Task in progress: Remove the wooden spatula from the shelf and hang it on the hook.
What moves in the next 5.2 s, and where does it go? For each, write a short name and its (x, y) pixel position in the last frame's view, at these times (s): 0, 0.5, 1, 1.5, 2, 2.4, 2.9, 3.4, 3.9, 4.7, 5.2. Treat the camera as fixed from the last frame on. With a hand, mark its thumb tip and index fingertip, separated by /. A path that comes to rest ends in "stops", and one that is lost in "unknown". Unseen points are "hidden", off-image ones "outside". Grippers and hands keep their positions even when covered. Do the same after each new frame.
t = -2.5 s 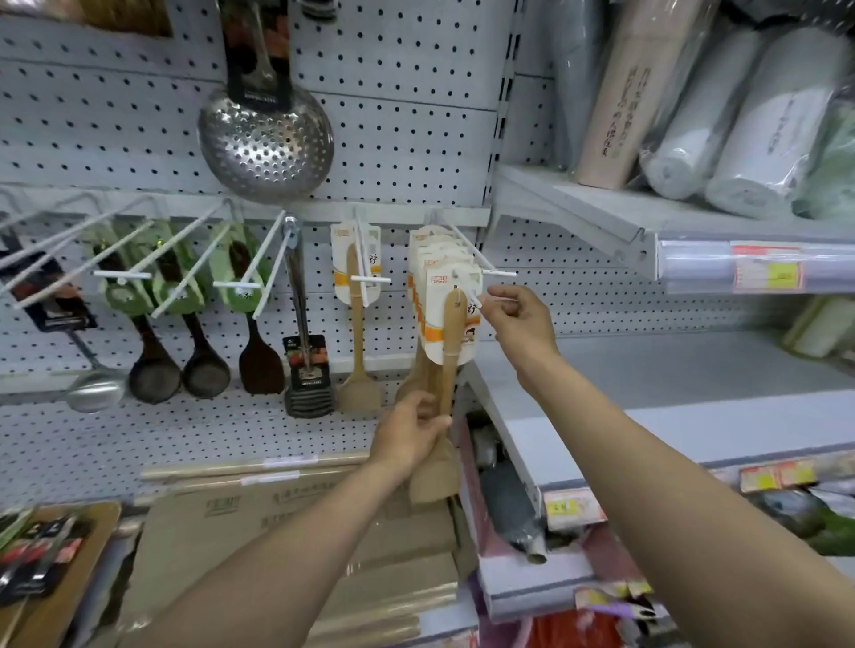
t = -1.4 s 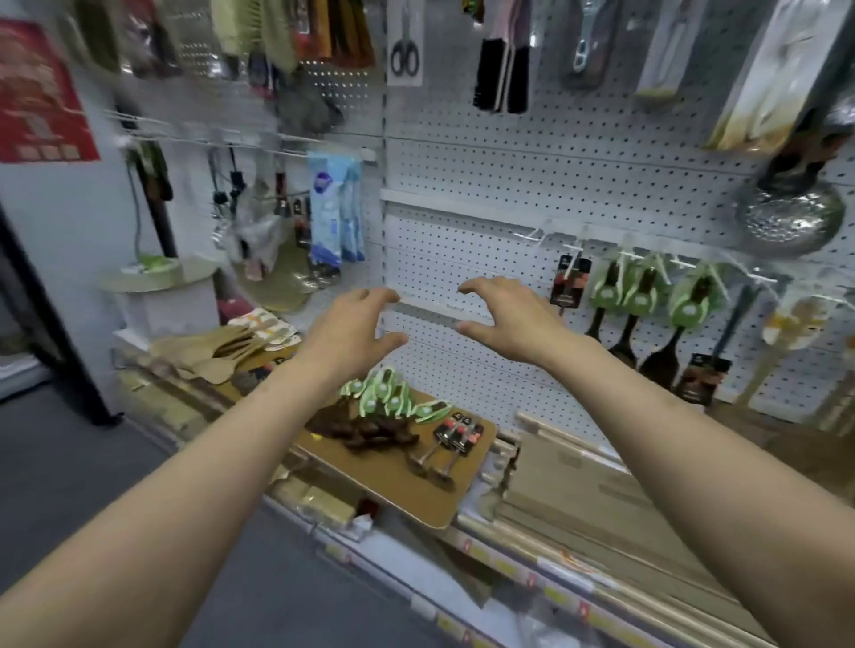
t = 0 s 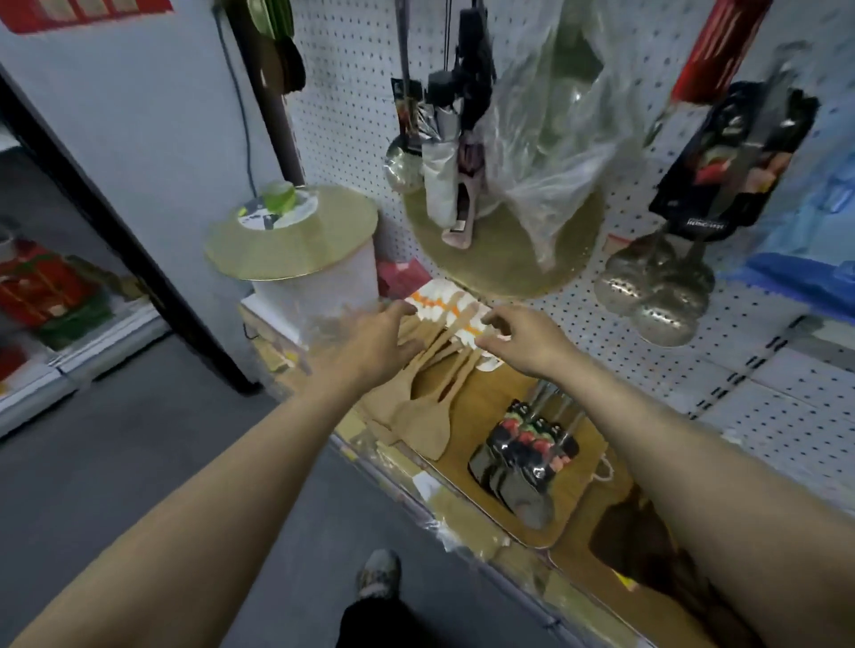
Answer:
wooden spatula with white and orange card: (454, 387) (451, 391) (479, 394) (512, 411) (526, 425) (606, 533) outside hidden hidden hidden hidden
wooden spatula with white and orange card: hidden (437, 365) (445, 377) (451, 372) (466, 386) (519, 479) outside hidden hidden hidden hidden
left hand: (423, 341)/(411, 310) (437, 360)/(434, 354) (454, 375)/(443, 368) (454, 371)/(450, 374) (481, 389)/(469, 381) (537, 478)/(519, 478) outside unknown
right hand: (473, 339)/(483, 325) (455, 367)/(462, 376) (478, 375)/(480, 377) (510, 392)/(511, 398) (524, 406)/(527, 413) (609, 518)/(615, 532) unknown

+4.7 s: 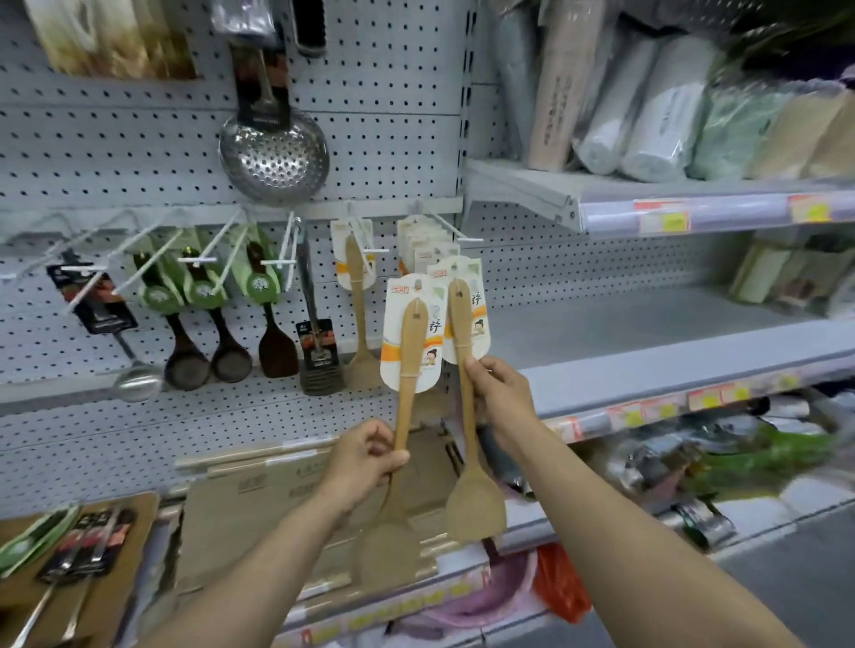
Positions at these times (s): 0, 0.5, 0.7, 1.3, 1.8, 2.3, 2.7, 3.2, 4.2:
wooden spatula with white and orange card: (466, 401) (457, 380) (449, 367) hidden hidden hidden hidden hidden hidden
wooden spatula with white and orange card: (402, 430) (404, 396) (403, 392) (440, 385) (454, 375) (443, 341) (435, 334) (433, 346) (348, 394)
left hand: (405, 456)/(395, 450) (403, 427)/(394, 423) (403, 422)/(394, 419) (437, 424)/(427, 417) (455, 399)/(448, 397) (449, 369)/(440, 370) (444, 366)/(435, 366) (443, 374)/(436, 365) outside
right hand: (465, 359)/(462, 374) (454, 345)/(451, 352) (448, 337)/(446, 342) (473, 281)/(470, 289) (468, 274)/(468, 280) (457, 256)/(454, 263) (456, 259)/(452, 260) (456, 279)/(454, 279) outside

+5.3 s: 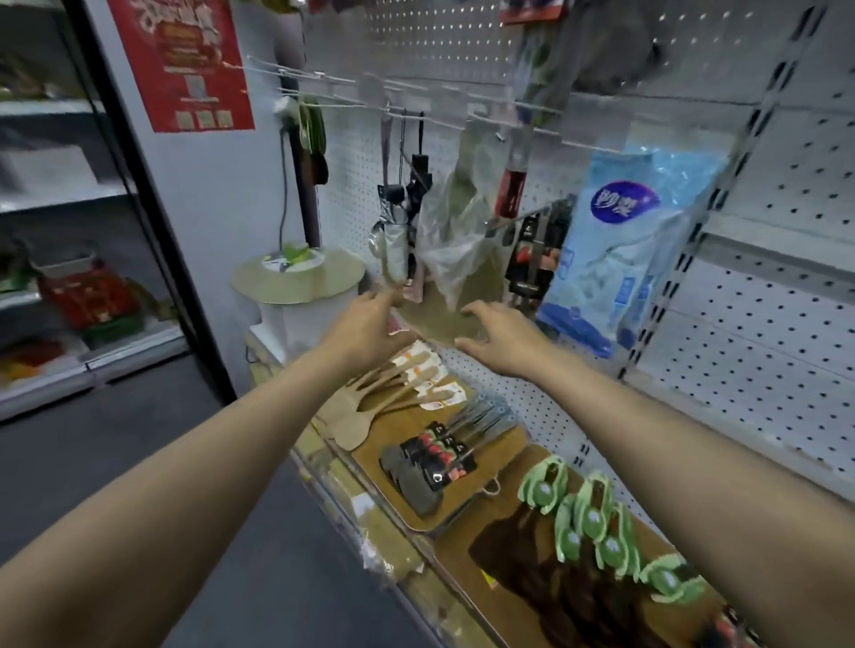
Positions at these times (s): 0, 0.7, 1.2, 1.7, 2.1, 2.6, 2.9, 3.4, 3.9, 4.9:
wooden spatula with white and orange card: (383, 405) (383, 405) (385, 406) (406, 421) (414, 411) (424, 417) (422, 413) (424, 408) (479, 493) hidden
wooden spatula with white and orange card: (397, 406) (397, 406) (397, 406) (388, 421) (390, 424) (391, 422) (385, 413) (387, 418) (433, 473) hidden
left hand: (416, 336)/(403, 302) (365, 357)/(363, 354) (378, 377)/(376, 375) (395, 397)/(394, 397) (398, 406)/(396, 406) (397, 413)/(397, 412) (395, 402)/(392, 400) (401, 399)/(399, 401) (436, 465)/(432, 455) unknown
right hand: (454, 341)/(464, 308) (404, 372)/(407, 383) (393, 389)/(393, 401) (406, 402)/(406, 409) (415, 397)/(416, 403) (423, 405)/(426, 414) (422, 402)/(425, 412) (426, 404)/(427, 404) (482, 484)/(481, 490) unknown

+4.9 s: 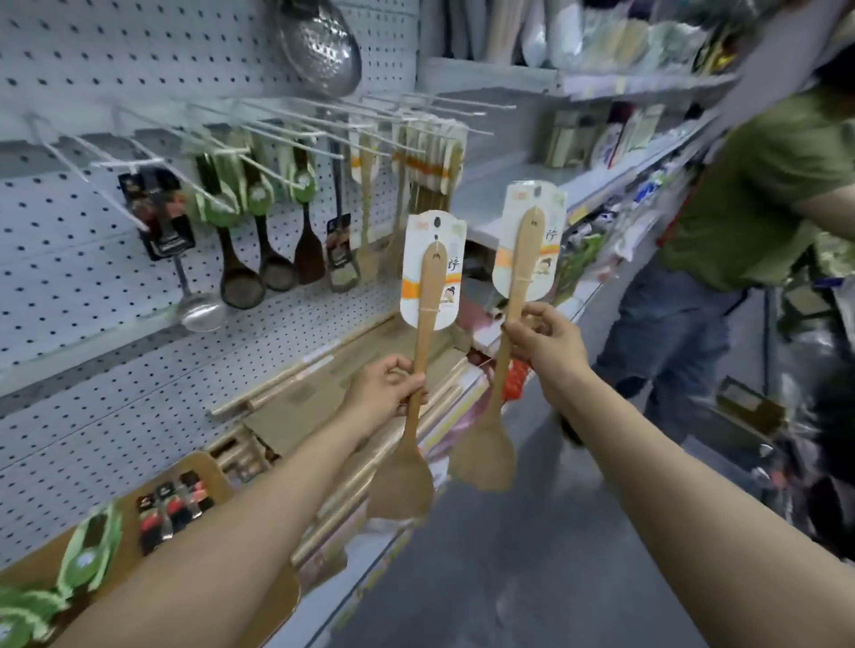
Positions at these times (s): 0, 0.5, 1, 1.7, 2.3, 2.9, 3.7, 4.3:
wooden spatula with white and orange card: (506, 341) (514, 253) (517, 229) (482, 217) hidden hidden hidden hidden
wooden spatula with white and orange card: (419, 367) (452, 282) (490, 250) (485, 236) (504, 219) (491, 211) (482, 203) (498, 200)
left hand: (421, 378)/(416, 376) (452, 293)/(449, 294) (489, 262)/(487, 263) (482, 247)/(480, 250) (494, 234)/(494, 234) (482, 232)/(480, 234) (475, 227)/(472, 225) (454, 236)/(425, 205)
right hand: (509, 326)/(512, 317) (514, 226)/(517, 236) (509, 199)/(512, 211) (481, 194)/(480, 202) (495, 149)/(496, 153) (481, 148)/(485, 151) (474, 146)/(474, 152) (477, 215)/(456, 191)

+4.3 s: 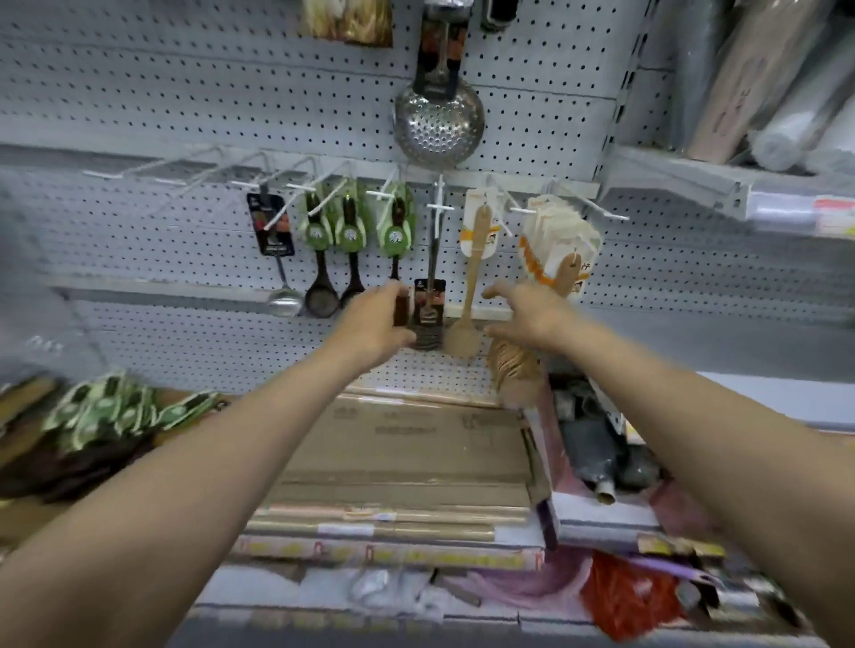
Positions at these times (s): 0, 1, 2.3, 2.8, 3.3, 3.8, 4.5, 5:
left hand: (416, 336)/(407, 290) outside outside outside outside outside outside outside
right hand: (484, 330)/(489, 295) outside outside outside outside outside outside outside

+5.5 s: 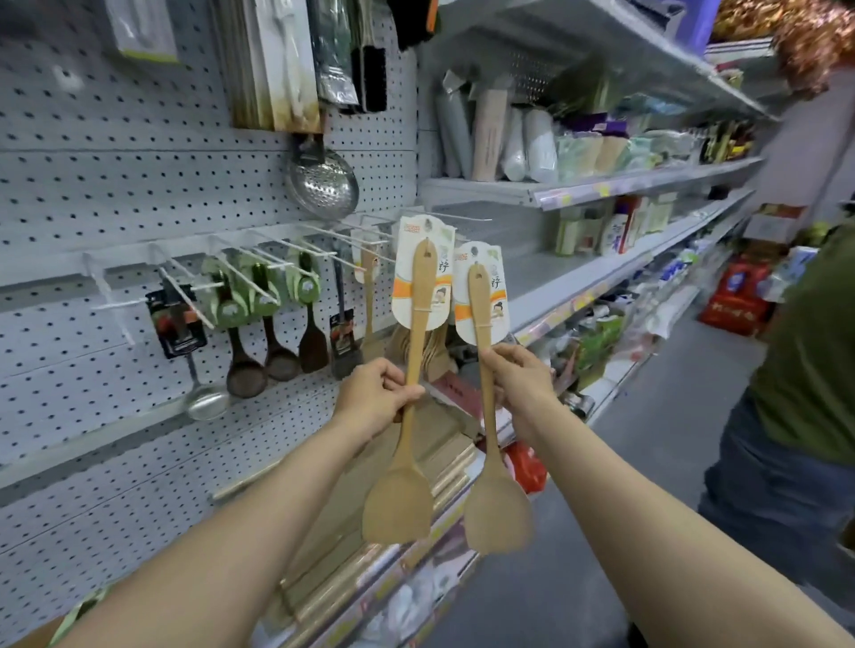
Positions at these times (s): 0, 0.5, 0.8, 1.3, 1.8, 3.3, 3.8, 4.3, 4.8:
wooden spatula with white and orange card: (488, 397) (542, 326) (533, 326) (518, 324) (494, 315) hidden hidden hidden hidden
wooden spatula with white and orange card: (412, 381) (475, 346) (469, 355) (465, 352) (448, 347) (467, 344) (450, 336) (443, 321) (443, 321)
left hand: (423, 391)/(404, 387) (499, 348)/(489, 347) (497, 353)/(487, 354) (496, 346)/(487, 346) (479, 337)/(469, 339) (491, 336)/(486, 334) (475, 333)/(466, 333) (474, 320)/(456, 307) (426, 323)/(396, 294)
right hand: (485, 352)/(482, 357) (524, 297)/(527, 307) (510, 301)/(519, 310) (494, 299)/(501, 306) (476, 298)/(477, 305) (474, 263)/(476, 269) (466, 264)/(468, 270) (484, 282)/(481, 274) (453, 287)/(434, 256)

